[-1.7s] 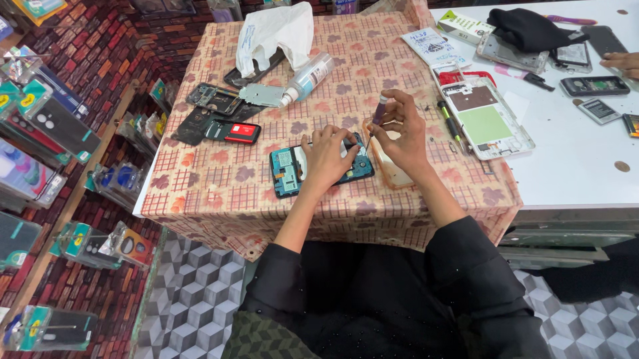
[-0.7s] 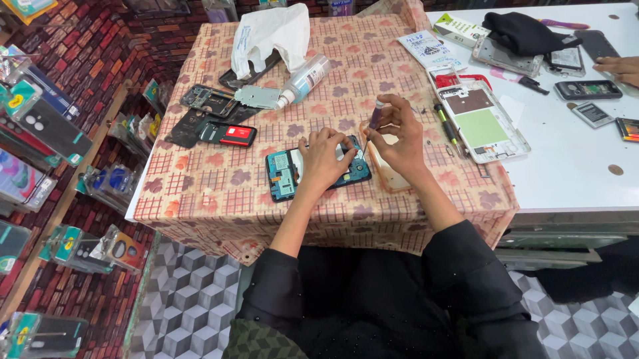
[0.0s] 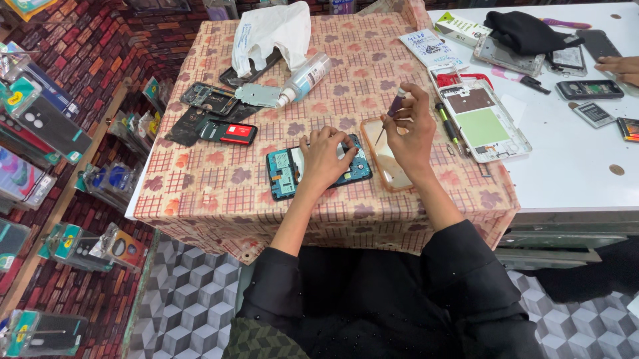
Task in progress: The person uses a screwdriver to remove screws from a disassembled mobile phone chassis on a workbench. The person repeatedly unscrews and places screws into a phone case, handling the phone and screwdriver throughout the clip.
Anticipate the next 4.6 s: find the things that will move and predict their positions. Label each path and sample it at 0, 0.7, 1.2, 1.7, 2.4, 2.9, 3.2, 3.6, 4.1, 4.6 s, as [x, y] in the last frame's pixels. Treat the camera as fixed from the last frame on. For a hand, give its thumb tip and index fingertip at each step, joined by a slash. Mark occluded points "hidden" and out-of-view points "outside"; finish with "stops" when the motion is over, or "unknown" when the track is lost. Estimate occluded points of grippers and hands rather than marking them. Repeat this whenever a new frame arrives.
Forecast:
purple-handled screwdriver: [392, 113] [392, 111] [392, 112] [392, 113] [375, 122] [371, 127] [372, 126] [371, 125] [370, 123] [381, 119]
right hand: [384, 117]/[404, 85] [384, 116]/[403, 86] [384, 117]/[401, 87] [384, 119]/[402, 88] [367, 131]/[381, 99] [372, 135]/[376, 104] [367, 134]/[377, 104] [365, 133]/[377, 103] [368, 128]/[378, 102] [377, 121]/[397, 99]

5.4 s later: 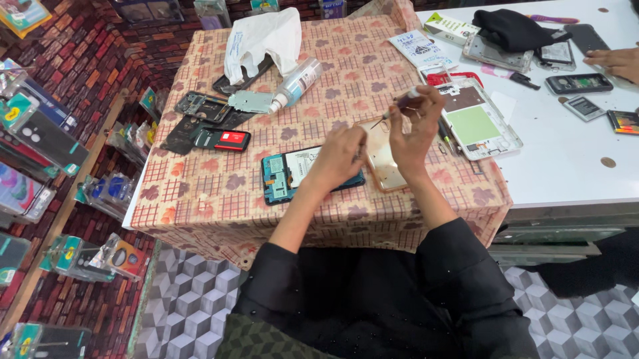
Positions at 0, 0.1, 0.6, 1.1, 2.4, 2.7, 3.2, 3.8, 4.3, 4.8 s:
purple-handled screwdriver: [396, 107] [401, 106] [397, 105] [389, 116] [380, 114] [369, 119] [364, 125] stops
left hand: [364, 152]/[362, 143] [375, 156]/[372, 146] [377, 154]/[381, 143] [345, 160]/[340, 144] [354, 169]/[349, 150] stops
right hand: [393, 105]/[418, 88] [396, 104]/[423, 87] [393, 104]/[418, 87] [381, 110]/[399, 93] [371, 110]/[393, 91] [366, 118]/[380, 99] [365, 126]/[372, 109] [374, 124]/[378, 105] stops

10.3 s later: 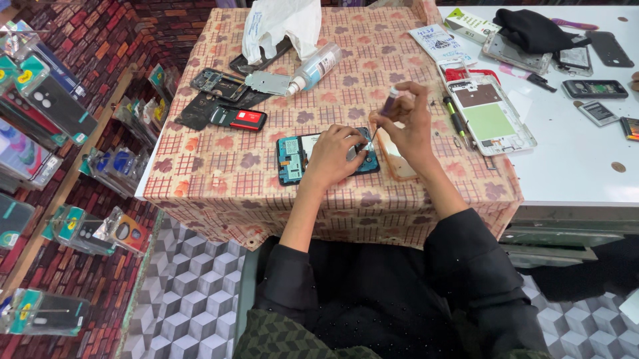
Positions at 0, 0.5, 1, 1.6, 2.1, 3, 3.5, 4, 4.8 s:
purple-handled screwdriver: [384, 112] [381, 114] [376, 114] [427, 113] [451, 149] [430, 140] [404, 133] stops
right hand: [375, 115]/[398, 86] [378, 116]/[388, 88] [373, 122]/[386, 90] [418, 119]/[460, 91] [441, 153]/[484, 134] [420, 147]/[465, 127] [394, 137]/[431, 114] stops

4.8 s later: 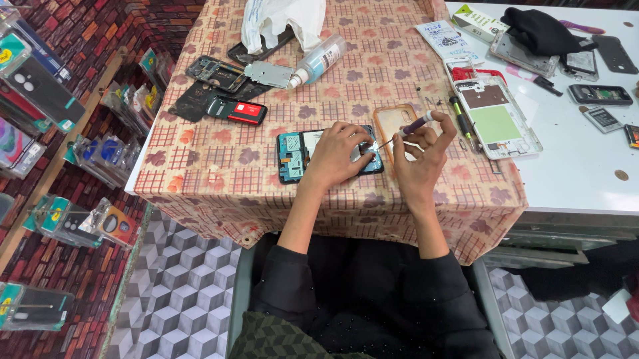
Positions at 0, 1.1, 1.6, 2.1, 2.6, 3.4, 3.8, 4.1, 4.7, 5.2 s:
purple-handled screwdriver: [405, 131] [397, 128] [391, 119] [398, 125] [398, 127] [400, 125] [423, 124] [441, 140] [436, 143] [435, 140]
left hand: [371, 156]/[367, 143] [371, 157]/[371, 149] [370, 159]/[369, 147] [371, 159]/[370, 148] [372, 159]/[371, 149] [372, 158]/[371, 148] [372, 158]/[371, 148] [373, 160]/[372, 150] [371, 160]/[373, 154] [362, 139]/[362, 135]
right hand: [396, 135]/[433, 114] [392, 135]/[418, 109] [386, 129]/[402, 97] [388, 128]/[416, 97] [382, 127]/[414, 102] [390, 125]/[422, 101] [414, 126]/[455, 104] [433, 142]/[474, 118] [429, 145]/[463, 117] [427, 143]/[467, 117]

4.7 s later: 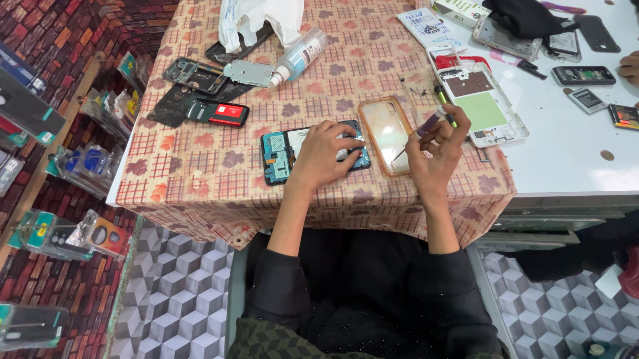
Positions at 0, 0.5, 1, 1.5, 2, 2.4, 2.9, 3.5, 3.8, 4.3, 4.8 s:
purple-handled screwdriver: [421, 133] [420, 130] [381, 112] [282, 95] [279, 103] [270, 115] [268, 126] stops
left hand: [357, 154]/[359, 147] [346, 133]/[346, 130] [266, 151]/[269, 138] [270, 172]/[240, 133] [268, 177]/[258, 154] [274, 192]/[254, 153] [275, 195]/[256, 156] [276, 195]/[257, 158] [276, 196]/[257, 158] [275, 192]/[258, 158] [265, 179]/[258, 156]
right hand: [414, 135]/[446, 105] [412, 134]/[451, 104] [366, 121]/[404, 87] [274, 102]/[296, 66] [271, 114]/[288, 74] [264, 131]/[273, 85] [264, 145]/[269, 97] stops

